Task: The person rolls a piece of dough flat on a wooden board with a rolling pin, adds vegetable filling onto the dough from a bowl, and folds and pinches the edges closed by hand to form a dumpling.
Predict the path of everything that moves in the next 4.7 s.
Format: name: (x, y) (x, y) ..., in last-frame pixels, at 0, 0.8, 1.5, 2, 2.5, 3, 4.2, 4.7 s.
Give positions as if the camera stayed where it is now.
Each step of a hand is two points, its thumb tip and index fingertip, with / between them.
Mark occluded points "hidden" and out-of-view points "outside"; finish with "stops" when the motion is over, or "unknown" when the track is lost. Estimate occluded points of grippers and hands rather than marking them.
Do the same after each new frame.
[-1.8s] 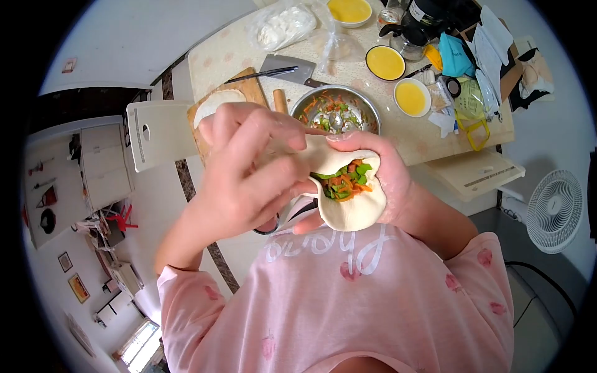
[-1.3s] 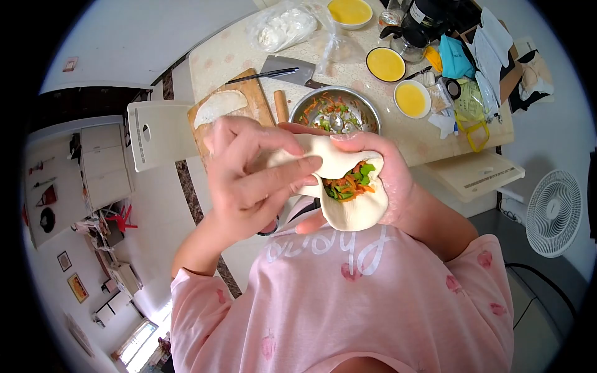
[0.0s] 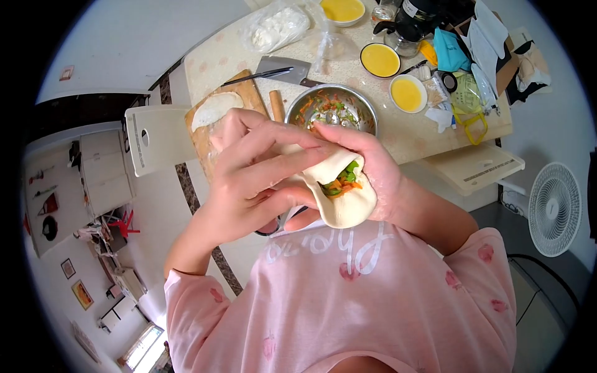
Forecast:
vegetable-filled dumpling: (332, 183) (315, 188) (269, 187) (258, 212) (258, 228) (248, 207) (232, 218) (222, 236)
left hand: (315, 202)/(320, 157) (304, 222)/(299, 113) (223, 135)/(302, 133) (223, 166)/(301, 215) (231, 170)/(310, 215) (190, 188)/(293, 166) (179, 199)/(265, 146) (185, 221)/(231, 190)
right hand: (320, 121)/(281, 142) (316, 145)/(264, 162) (296, 245)/(208, 137) (291, 229)/(222, 178) (285, 231)/(252, 220) (282, 237)/(238, 72) (294, 177)/(264, 161) (251, 180)/(246, 183)

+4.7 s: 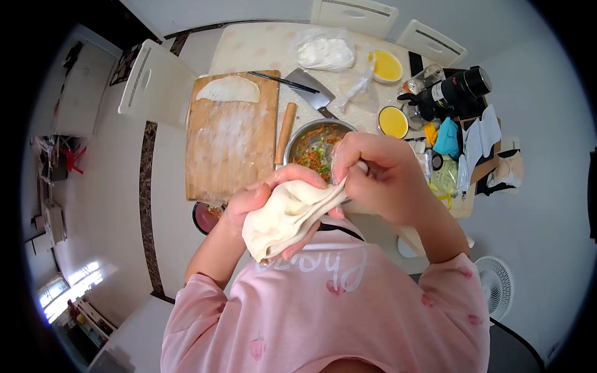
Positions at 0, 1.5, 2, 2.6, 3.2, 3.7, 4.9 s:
vegetable-filled dumpling: (287, 216) (155, 187) (164, 181) (165, 212) (155, 214) (153, 200) (143, 195)
left hand: (248, 184)/(322, 177) (143, 172)/(167, 151) (150, 156)/(196, 156) (159, 176)/(203, 189) (142, 182)/(190, 193) (143, 164)/(185, 180) (136, 174)/(157, 176)
right hand: (344, 177)/(343, 178) (259, 118)/(257, 113) (182, 177)/(170, 140) (185, 207)/(170, 195) (184, 208)/(167, 191) (176, 208)/(167, 171) (251, 110)/(248, 101)

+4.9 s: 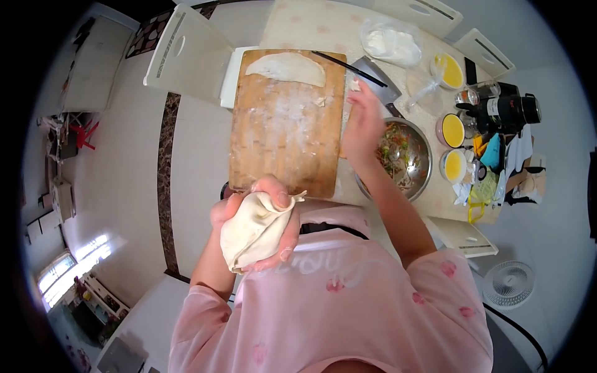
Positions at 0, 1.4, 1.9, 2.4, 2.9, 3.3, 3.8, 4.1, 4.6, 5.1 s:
vegetable-filled dumpling: (256, 228) (328, 251) (407, 249) (444, 249) (437, 248) (418, 223) (471, 221) (469, 208) (436, 223) (246, 239)
small dough scrap: (355, 86) (333, 107) stops
left hand: (230, 192)/(282, 201) (295, 197)/(387, 187) (401, 223)/(437, 181) (438, 237)/(458, 190) (443, 209)/(449, 190) (422, 171)/(442, 199) (483, 235)/(468, 207) (476, 221)/(468, 171) (403, 226)/(406, 195) (194, 223)/(191, 214)
right hand: (354, 106)/(352, 94) (348, 266)/(377, 242) (430, 249)/(437, 237) (447, 252)/(467, 227) (446, 250)/(458, 227) (447, 211)/(421, 182) (490, 213)/(483, 195) (492, 173)/(448, 166) (473, 183)/(431, 167) (300, 188)/(230, 181)

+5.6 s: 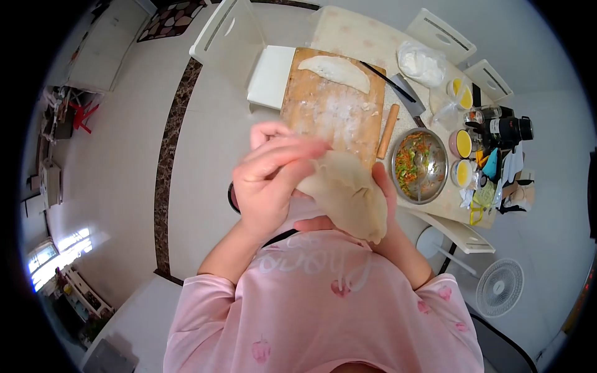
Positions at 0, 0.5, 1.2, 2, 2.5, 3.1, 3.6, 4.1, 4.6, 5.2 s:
vegetable-filled dumpling: (347, 194) (385, 191) (433, 182) (373, 227) (378, 229) (376, 227) (335, 228) (375, 256) (372, 251) (373, 246)
left hand: (317, 169)/(319, 149) (362, 175)/(366, 157) (434, 180)/(429, 157) (369, 236)/(370, 216) (377, 261)/(388, 228) (423, 197)/(403, 119) (260, 178)/(369, 190) (299, 233)/(372, 215) (346, 199)/(384, 199) (354, 177)/(395, 196)
right hand: (389, 157)/(314, 149) (394, 161)/(348, 163) (434, 145)/(403, 151) (371, 172)/(336, 183) (377, 168)/(345, 189) (387, 155)/(339, 204) (411, 262)/(422, 174) (401, 282)/(415, 264) (397, 272)/(403, 248) (401, 257)/(403, 241)

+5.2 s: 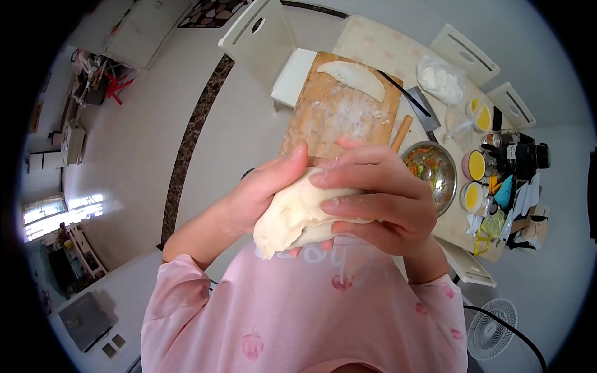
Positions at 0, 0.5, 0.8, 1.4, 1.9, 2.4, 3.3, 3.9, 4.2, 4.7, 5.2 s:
vegetable-filled dumpling: (306, 211) (306, 196) (307, 193) (315, 181) (329, 146) (328, 132) (355, 166) (349, 164) (362, 151) (353, 156) (349, 162)
left hand: (293, 138)/(351, 174) (296, 112)/(352, 165) (289, 99)/(360, 157) (297, 87)/(362, 148) (266, 82)/(349, 102) (248, 99)/(329, 79) (387, 141)/(383, 104) (361, 125)/(365, 94) (315, 91)/(341, 105) (306, 131)/(309, 107) (297, 130)/(305, 110)
right hand: (336, 230)/(333, 207) (335, 225)/(327, 199) (340, 208)/(336, 201) (340, 200)/(340, 185) (362, 177)/(376, 172) (338, 145)/(351, 153) (420, 113)/(346, 107) (423, 116)/(330, 105) (432, 132)/(362, 105) (424, 138)/(348, 114) (416, 141)/(334, 116)

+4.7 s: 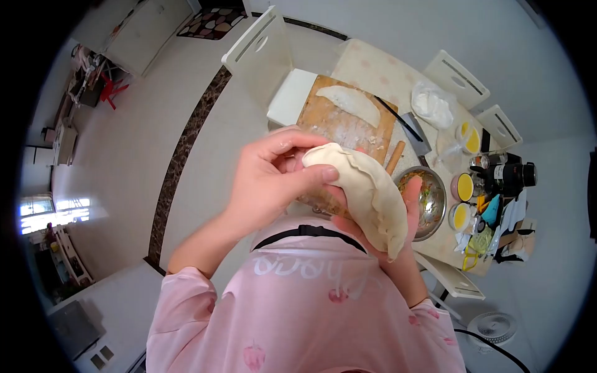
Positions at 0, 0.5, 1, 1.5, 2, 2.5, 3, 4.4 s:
vegetable-filled dumpling: (366, 191) (366, 199) (360, 205) (365, 209) (360, 214) (364, 224) (365, 231) (324, 215)
left hand: (330, 171)/(332, 146) (327, 171)/(334, 153) (339, 176)/(346, 157) (353, 177)/(357, 156) (349, 197)/(355, 182) (353, 218)/(354, 193) (349, 232)/(355, 221) (309, 161)/(362, 192)
right hand: (425, 173)/(360, 150) (421, 178)/(350, 154) (397, 177)/(335, 169) (396, 178)/(332, 173) (392, 177)/(338, 170) (378, 179)/(329, 179) (377, 181)/(328, 185) (358, 219)/(362, 176)

